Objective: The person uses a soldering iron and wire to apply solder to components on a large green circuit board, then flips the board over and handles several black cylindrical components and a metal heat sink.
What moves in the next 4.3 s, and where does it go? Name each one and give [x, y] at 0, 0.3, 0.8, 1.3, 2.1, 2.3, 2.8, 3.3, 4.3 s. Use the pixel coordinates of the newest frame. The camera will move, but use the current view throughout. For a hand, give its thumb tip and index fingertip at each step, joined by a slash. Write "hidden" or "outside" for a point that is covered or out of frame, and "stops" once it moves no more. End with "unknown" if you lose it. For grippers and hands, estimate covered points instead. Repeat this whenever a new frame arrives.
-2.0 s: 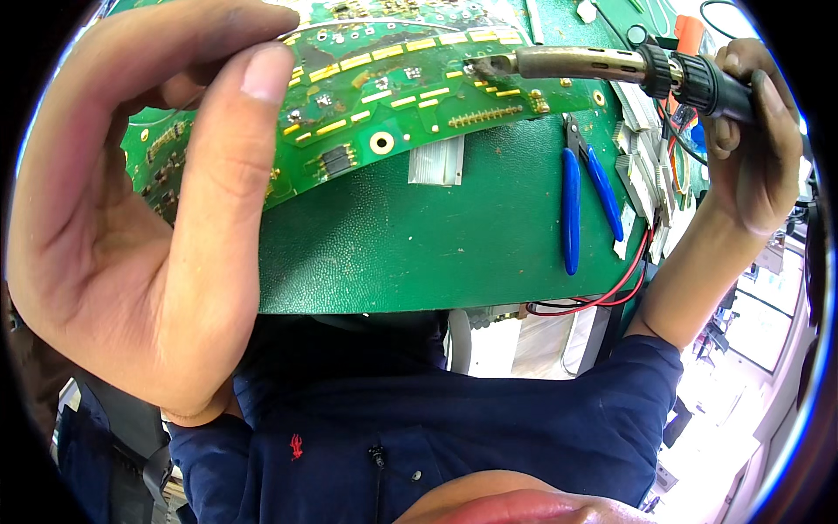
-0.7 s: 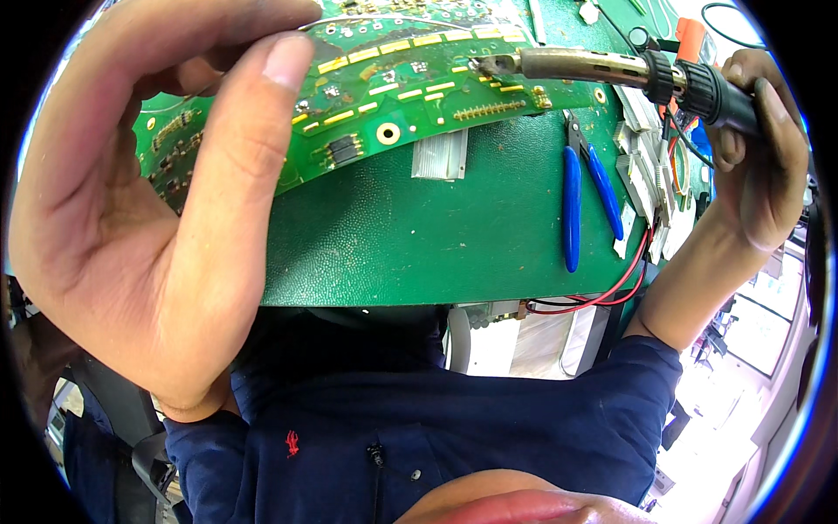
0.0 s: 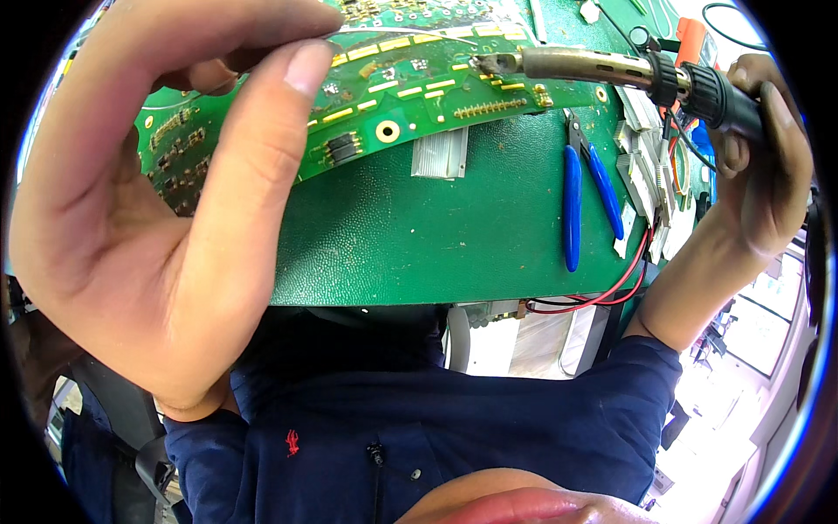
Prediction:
solder wire: [399, 30] [407, 43] [412, 49] [412, 49] [412, 49] [410, 49] [408, 46] [405, 42] [399, 37]
left hand: [264, 70]/[272, 30] [289, 77]/[305, 34] [298, 85]/[314, 34] [298, 89]/[313, 39] [295, 86]/[311, 39] [291, 85]/[307, 38] [294, 83]/[317, 30] [290, 76]/[306, 33] [284, 73]/[292, 31]

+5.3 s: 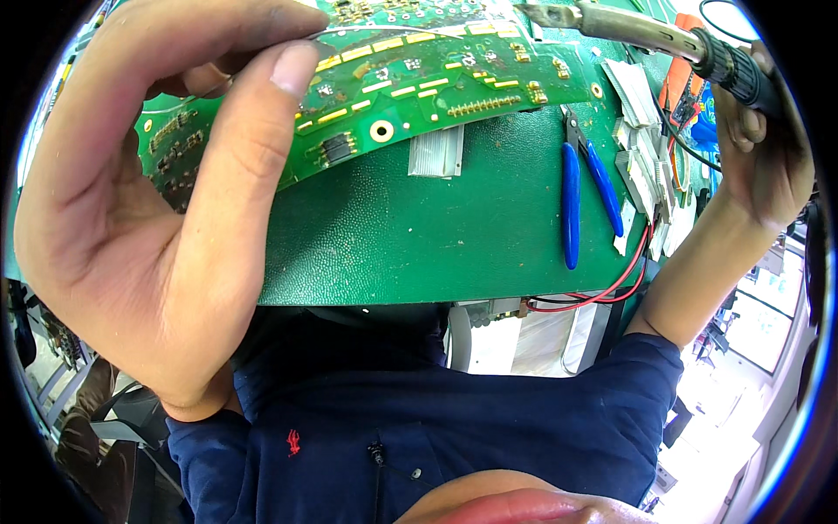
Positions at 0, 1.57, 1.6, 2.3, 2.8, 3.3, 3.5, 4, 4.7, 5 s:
soldering iron: [687, 45] [659, 21] [726, 58] hidden hidden hidden hidden hidden hidden hidden
solder wire: [380, 28] [369, 26] [366, 23] [281, 26] [87, 268] [49, 213] [59, 205] [70, 203] [46, 224] [26, 244]
left hand: [258, 74]/[263, 33] [253, 73]/[260, 35] [251, 71]/[258, 34] [215, 72]/[200, 50] [74, 263]/[60, 255] [86, 258]/[70, 254] [93, 262]/[73, 257] [99, 273]/[80, 264] [82, 249]/[68, 242] [71, 251]/[58, 249]

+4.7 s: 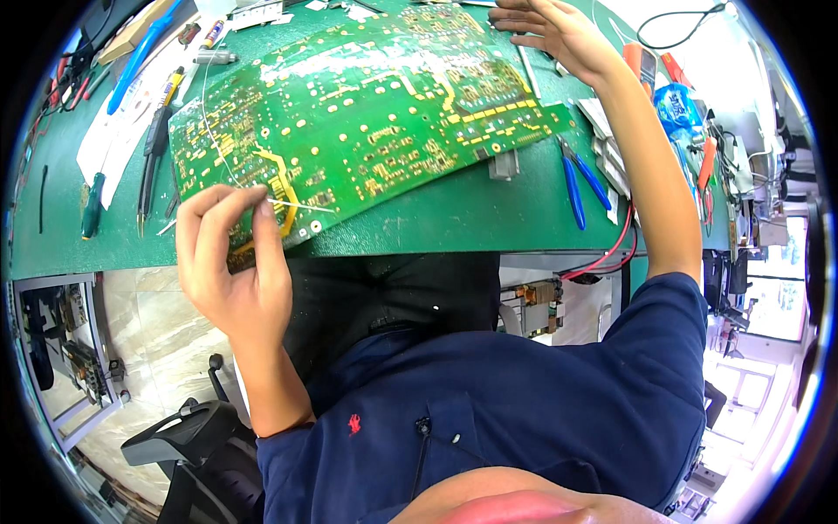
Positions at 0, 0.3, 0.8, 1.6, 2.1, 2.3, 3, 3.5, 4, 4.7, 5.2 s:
solder wire: [230, 170] [221, 164] [129, 199] [133, 239] stops
large green circuit board: [360, 121] [360, 121] [360, 121] [333, 99] [335, 75] [344, 66] [361, 30] [333, 32] [326, 29] [322, 35] [318, 33]
left hand: [257, 204]/[251, 192] [252, 200]/[244, 191] [115, 211]/[115, 203] [113, 238]/[110, 227] [435, 159]/[447, 121] [431, 152]/[436, 132] [446, 41]/[424, 31] [455, 21]/outside outside outside outside
right hand: outside/[502, 3] [577, 93]/[563, 75] [531, 146]/[541, 87] [535, 130]/[538, 84] [524, 120]/[529, 82] [523, 121]/[528, 82] [560, 56]/[547, 51] outside/[554, 4] [518, 16]/outside [478, 10]/outside [476, 19]/outside

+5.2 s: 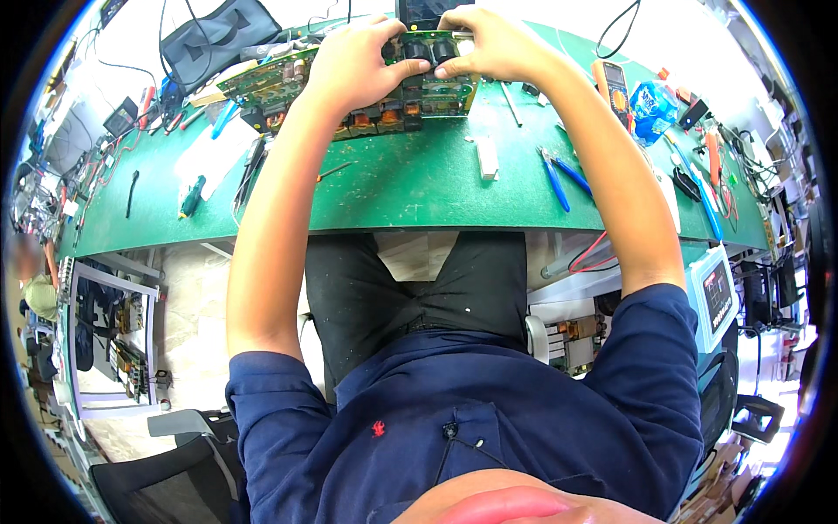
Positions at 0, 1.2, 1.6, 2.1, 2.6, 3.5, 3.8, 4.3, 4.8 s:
large green circuit board: [363, 97] [389, 149] [399, 168] [399, 174] [412, 137] [403, 103] stops
left hand: [423, 65]/[400, 30] [418, 195]/[411, 166] [418, 210]/[412, 184] [417, 210]/[412, 186] [412, 170]/[414, 133] [425, 127]/[424, 76] [427, 129]/[426, 78] [424, 129]/[423, 79] [420, 132]/[416, 84]
right hand: [443, 74]/[448, 32] [455, 196]/[481, 169] [457, 210]/[483, 187] [460, 217]/[486, 193] [456, 160]/[486, 129] [459, 124]/[478, 85] [481, 117]/[499, 84] [481, 126]/[494, 86] [482, 128]/[494, 86]

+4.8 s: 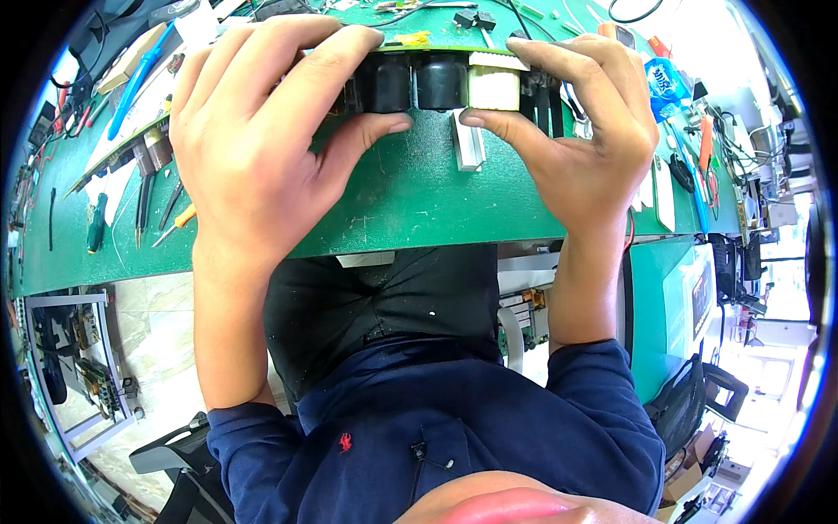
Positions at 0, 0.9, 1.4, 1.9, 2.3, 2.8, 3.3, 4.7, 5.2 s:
large green circuit board: [343, 76] [348, 78] [349, 83] [348, 84] [347, 84] [344, 85] [318, 37] [332, 60] [339, 75]
left hand: [371, 116]/[366, 32] [371, 130]/[366, 49] [373, 136]/[364, 58] [379, 145]/[367, 78] [378, 163]/[366, 103] [370, 112]/[375, 44] [379, 59]/outside [377, 99]/[350, 36] [374, 108]/[359, 53]
right hand: [477, 110]/[515, 46] [449, 119]/[471, 49] [450, 123]/[470, 59] [464, 131]/[487, 81] [443, 148]/[490, 96] [437, 96]/[493, 47] [442, 55]/outside [443, 94]/[464, 22] [447, 108]/[464, 50]

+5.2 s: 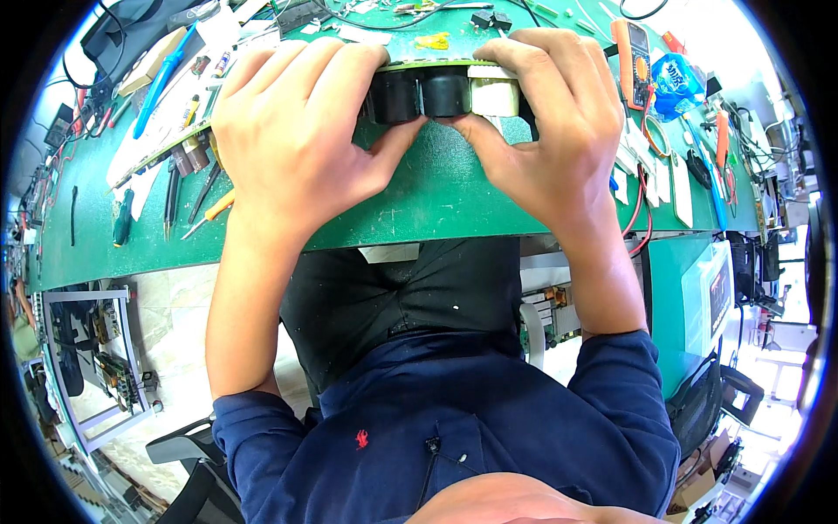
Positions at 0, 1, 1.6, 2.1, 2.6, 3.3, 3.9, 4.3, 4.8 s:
large green circuit board: [367, 76] [366, 97] [370, 123] [361, 154] [353, 175] [346, 187] [339, 209] [341, 203] [336, 194]
left hand: [400, 107]/[386, 55] [394, 153]/[382, 111] [395, 179]/[374, 137] [401, 200]/[385, 172] [401, 215]/[387, 196] [410, 250]/[383, 229] [411, 254]/[445, 229] [424, 211]/[451, 234] [421, 209]/[438, 230]
right hand: [469, 106]/[482, 52] [477, 146]/[494, 112] [450, 193]/[472, 148] [450, 216]/[469, 190] [456, 229]/[459, 212] [452, 226]/[459, 214] [459, 230]/[483, 208] [489, 237]/[539, 190] [472, 225]/[511, 181]

